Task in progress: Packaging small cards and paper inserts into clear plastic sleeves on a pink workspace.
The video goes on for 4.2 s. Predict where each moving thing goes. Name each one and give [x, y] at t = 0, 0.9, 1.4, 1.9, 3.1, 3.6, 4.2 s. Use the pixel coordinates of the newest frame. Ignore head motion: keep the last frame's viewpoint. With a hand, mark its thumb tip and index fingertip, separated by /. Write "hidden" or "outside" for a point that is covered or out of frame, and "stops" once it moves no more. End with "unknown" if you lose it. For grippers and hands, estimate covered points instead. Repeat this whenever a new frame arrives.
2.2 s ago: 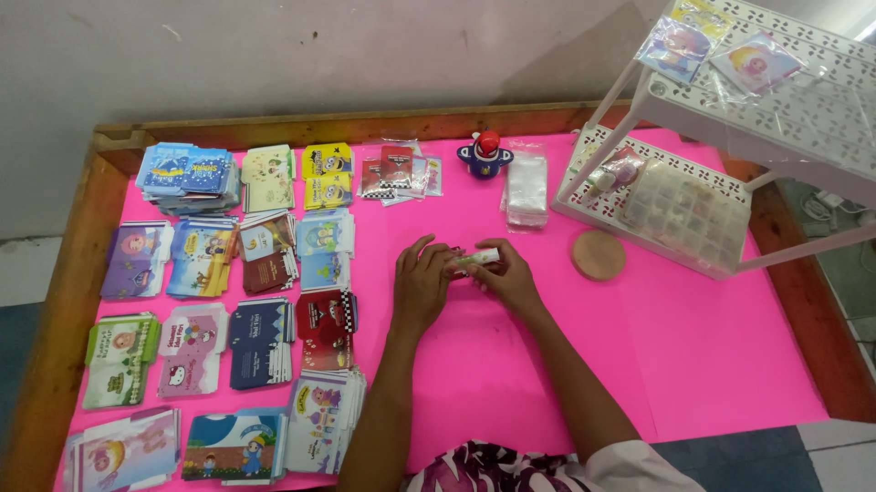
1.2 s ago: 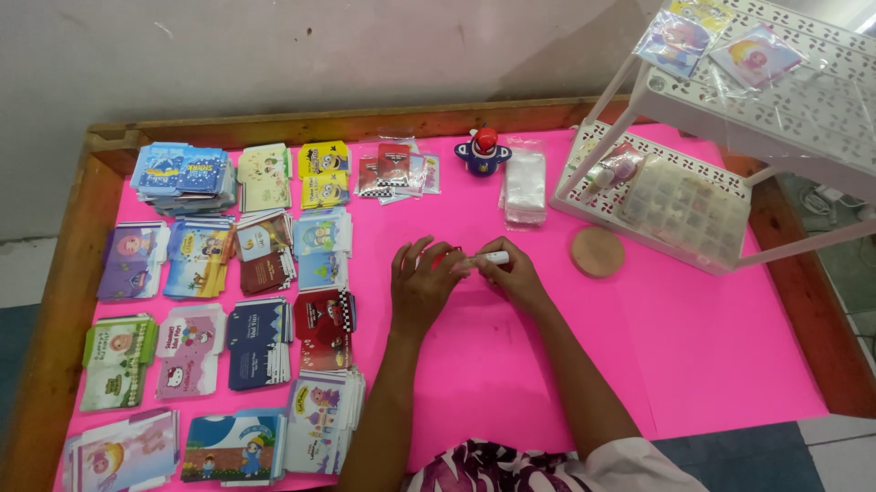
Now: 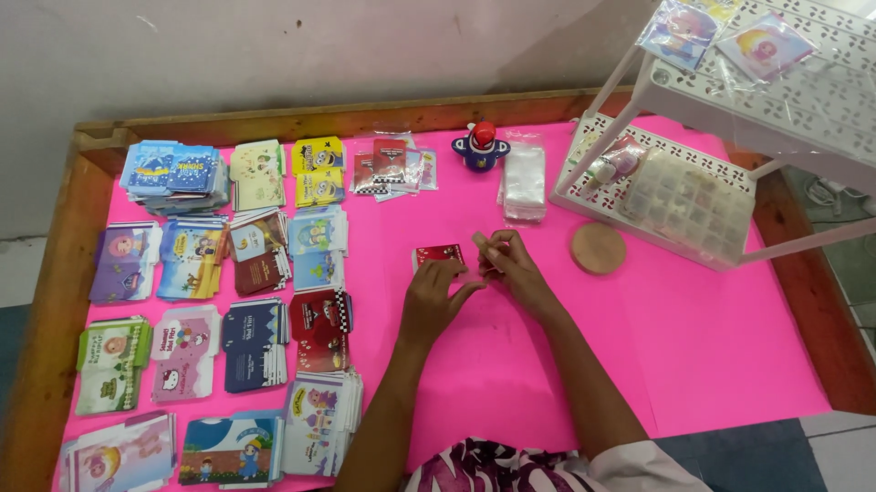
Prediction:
small glue stick: [486, 247] [554, 227] [482, 251] [476, 268] [474, 259] [466, 255] [490, 245]
left hand: [481, 284]/[464, 271] [423, 274]/[426, 244] [418, 261]/[429, 255] [420, 266]/[432, 265] [440, 282]/[443, 262] stops
right hand: [490, 251]/[490, 245] [521, 238]/[554, 223] [492, 252]/[483, 241] [475, 260]/[471, 277] [463, 270]/[468, 255] [456, 267]/[464, 256] [476, 251]/[487, 245]

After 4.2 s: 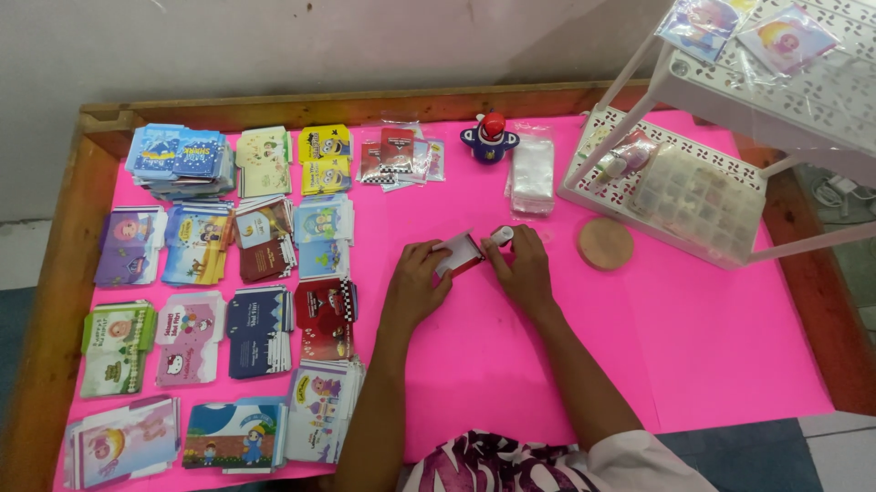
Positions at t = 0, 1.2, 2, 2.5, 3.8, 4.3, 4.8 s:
small glue stick: [500, 238] [479, 237] [490, 242] [467, 257] [498, 241] [493, 244] [497, 253]
left hand: [448, 273]/[450, 253] [446, 277]/[450, 241] [447, 273]/[449, 240] [450, 278]/[451, 241] [451, 280]/[463, 258] [457, 275]/[453, 243] [450, 278]/[460, 235]
right hand: [485, 243]/[497, 238] [469, 247]/[473, 233] [475, 249]/[483, 238] [455, 267]/[462, 253] [483, 244]/[490, 239] [485, 250]/[491, 242] [475, 255]/[479, 228]

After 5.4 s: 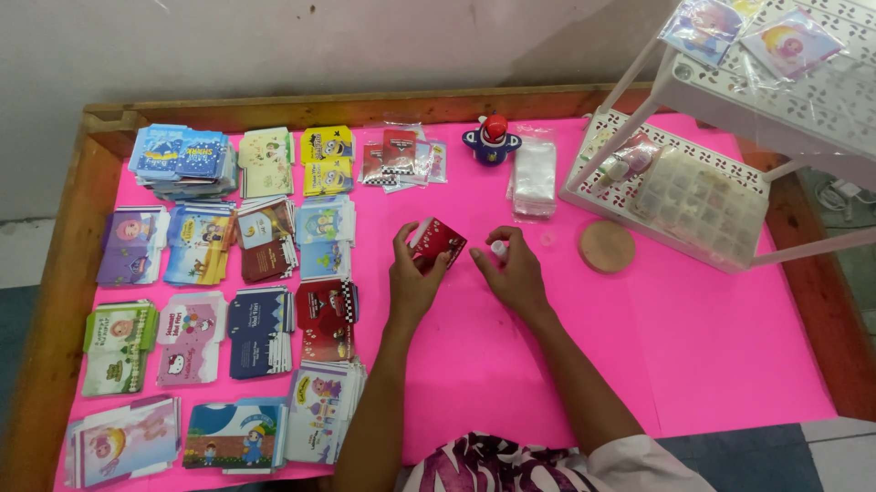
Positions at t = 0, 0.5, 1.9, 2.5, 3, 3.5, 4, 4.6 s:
red Cars paper envelope: [437, 245] [442, 233] [448, 237] [452, 237] [451, 239] [454, 242] [456, 258] [454, 258]
small glue stick: [498, 249] [491, 243] [576, 218] hidden hidden hidden [570, 220] [570, 220]
left hand: [444, 257]/[416, 224] [436, 252]/[407, 222] [439, 254]/[413, 223] [443, 253]/[419, 223] [443, 254]/[419, 223] [445, 254]/[426, 225] [445, 253]/[450, 239] [442, 247]/[442, 249]
right hand: [473, 254]/[492, 240] [481, 249]/[486, 233] [561, 228]/[581, 203] [524, 214]/[525, 203] [525, 202]/[529, 204] [526, 203]/[527, 203] [462, 242]/[466, 223] [463, 245]/[465, 244]

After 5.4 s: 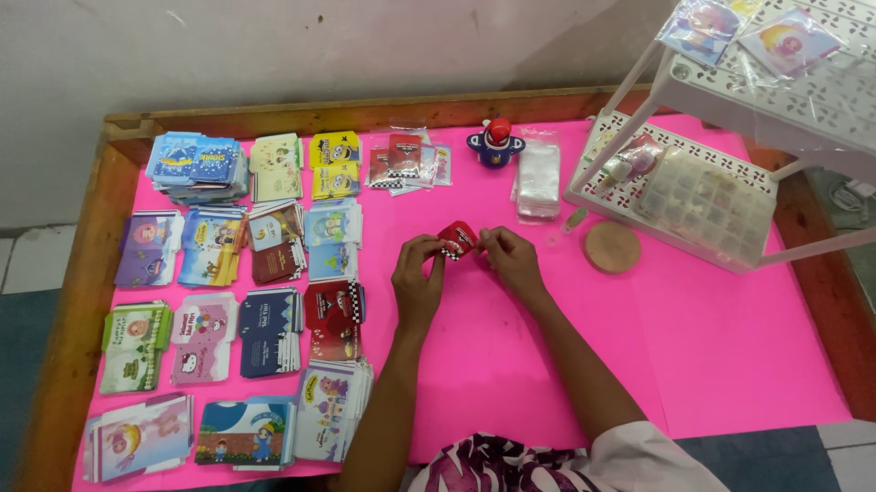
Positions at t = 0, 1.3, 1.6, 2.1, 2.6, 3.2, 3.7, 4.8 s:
red Cars paper envelope: [457, 241] [457, 280] [450, 272] [438, 269] [442, 261] [445, 252] stops
left hand: [440, 250]/[441, 245] [455, 257]/[450, 253] [447, 251]/[444, 248] [429, 247]/[427, 247] [429, 245]/[426, 245] [434, 247]/[427, 244] [426, 243]/[418, 242] [434, 243]/[426, 241]
right hand: [485, 233]/[480, 248] [461, 259]/[458, 257] [462, 261]/[459, 260] [465, 265]/[464, 267] [466, 253]/[468, 242] [460, 264]/[466, 239] [499, 223]/[506, 216] [490, 243]/[491, 240]

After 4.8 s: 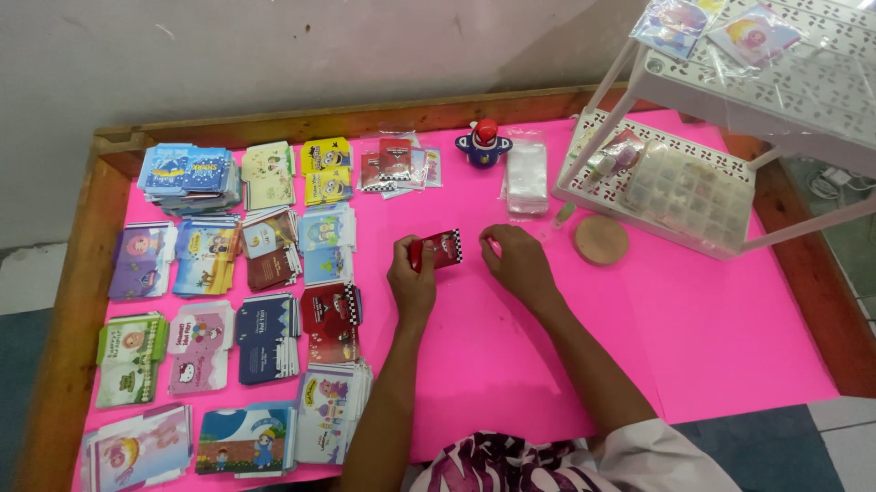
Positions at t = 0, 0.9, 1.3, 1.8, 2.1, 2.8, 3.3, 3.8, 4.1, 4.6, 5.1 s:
red Cars paper envelope: [438, 250] [455, 265] [440, 256] [449, 248] [475, 227] [506, 214] [500, 214] [505, 215] [499, 214] [490, 231] [486, 236]
clear plastic sleeve: hidden [461, 251] [451, 241] [446, 241] [434, 234] [422, 232] [436, 262] [434, 242] [428, 240] stops
left hand: [429, 244]/[421, 243] [460, 261]/[456, 255] [447, 251]/[439, 246] [453, 255]/[440, 239] [427, 245]/[414, 230] [416, 244]/[418, 238] [434, 247]/[427, 243] [440, 248]/[431, 246] [449, 251]/[443, 251] [447, 249]/[442, 249] [458, 255]/[454, 257]
right hand: [484, 243]/[485, 239] [467, 243]/[460, 236] [457, 253]/[460, 240] [462, 252]/[463, 247] [478, 233]/[482, 225] [501, 227]/[507, 219] [500, 228]/[502, 223] [499, 230]/[500, 223] [500, 227]/[502, 229] [494, 240]/[498, 245] [492, 240]/[492, 240]

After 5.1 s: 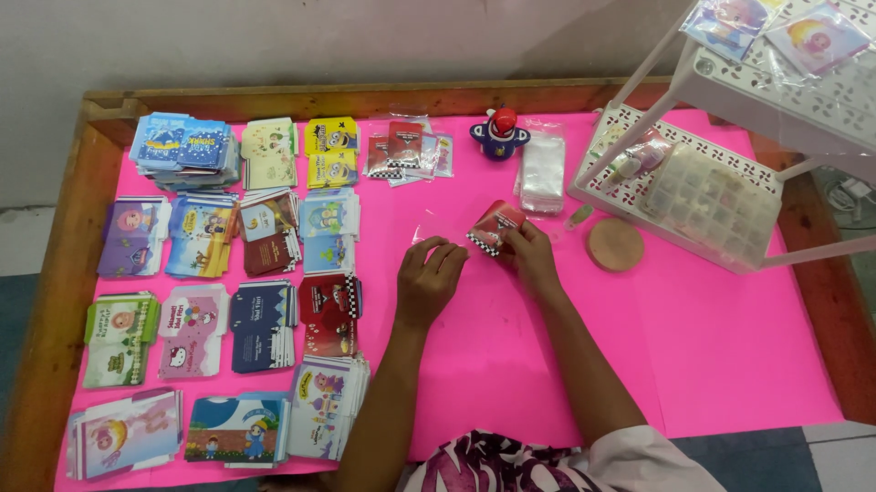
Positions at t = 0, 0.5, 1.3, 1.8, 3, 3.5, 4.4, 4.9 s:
red Cars paper envelope: [495, 228] [504, 231] [488, 225] [478, 230] [477, 240] [470, 246] [466, 259] [465, 250]
clear plastic sleeve: [435, 232] [439, 232] [441, 242] [450, 265] [455, 276] [456, 272] [459, 270] [460, 258]
left hand: [468, 250]/[463, 252] [461, 245]/[457, 246] [467, 247]/[444, 219] [458, 248]/[449, 242] [461, 252]/[453, 247] [459, 249]/[451, 245] [463, 252]/[454, 247] [469, 260]/[457, 249]
right hand: [502, 234]/[502, 232] [510, 236]/[506, 230] [490, 238]/[501, 232] [489, 244]/[495, 238] [496, 233]/[498, 228] [489, 238]/[490, 233] [479, 243]/[479, 237] [487, 239]/[486, 236]

